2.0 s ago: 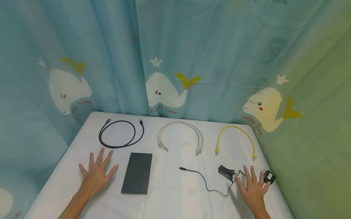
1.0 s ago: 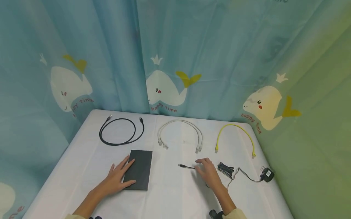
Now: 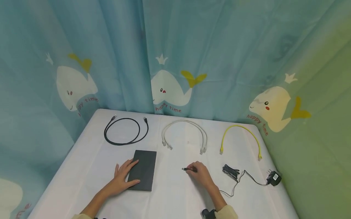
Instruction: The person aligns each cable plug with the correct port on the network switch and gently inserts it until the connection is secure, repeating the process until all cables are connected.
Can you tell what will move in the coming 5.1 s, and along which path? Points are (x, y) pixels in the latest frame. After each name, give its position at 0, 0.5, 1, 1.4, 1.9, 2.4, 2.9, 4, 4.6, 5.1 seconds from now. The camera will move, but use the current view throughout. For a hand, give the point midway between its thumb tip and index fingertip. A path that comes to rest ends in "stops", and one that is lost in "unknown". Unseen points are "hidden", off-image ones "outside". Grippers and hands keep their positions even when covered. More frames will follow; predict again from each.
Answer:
right hand: (187, 171) (185, 170) (178, 165) (170, 162) (163, 160) (161, 158) stops

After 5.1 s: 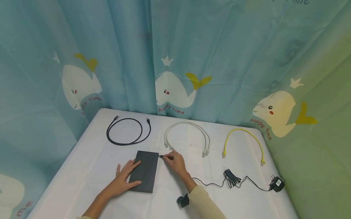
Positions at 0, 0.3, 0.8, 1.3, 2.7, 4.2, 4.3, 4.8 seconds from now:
right hand: (163, 158) (163, 159) (163, 158) (161, 159) (158, 157) (220, 150) (222, 151) (225, 155)

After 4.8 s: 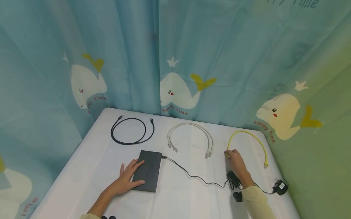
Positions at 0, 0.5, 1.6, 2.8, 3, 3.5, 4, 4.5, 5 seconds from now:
yellow ethernet cable: (249, 133) (249, 134) (239, 147) (235, 154) (234, 154) (229, 159) (224, 162) (220, 165) (216, 167)
right hand: (228, 156) (226, 154) (247, 142) (202, 164) (198, 166) (188, 173) (180, 181) (173, 186) (167, 187)

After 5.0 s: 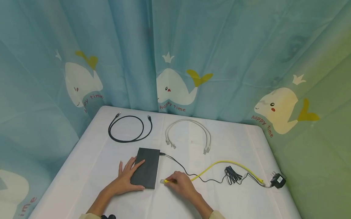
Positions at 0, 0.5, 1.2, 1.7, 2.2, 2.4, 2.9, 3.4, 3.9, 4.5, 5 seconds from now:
yellow ethernet cable: (214, 164) (211, 165) (212, 165) (211, 165) (210, 164) (209, 164) (208, 163) (207, 162) (206, 163) (207, 164) (208, 165)
right hand: (165, 184) (161, 185) (160, 183) (158, 183) stops

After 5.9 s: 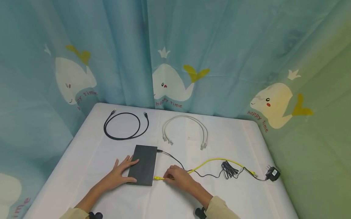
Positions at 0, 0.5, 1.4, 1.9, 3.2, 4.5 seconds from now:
white ethernet cable: (186, 117) (186, 117) (187, 119) (193, 123) (194, 134) (200, 147)
right hand: (164, 179) (191, 153) (198, 152) (193, 151) (194, 149) (160, 173)

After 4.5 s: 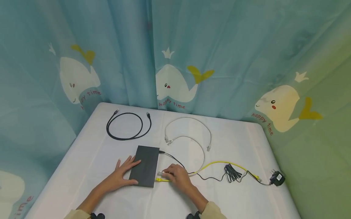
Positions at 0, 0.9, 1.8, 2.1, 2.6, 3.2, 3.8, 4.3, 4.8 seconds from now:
white ethernet cable: (202, 150) (203, 155) (203, 158) stops
right hand: (162, 175) (159, 177) (159, 177) (158, 177) (159, 177) (157, 178) (158, 178) (177, 159) (208, 144)

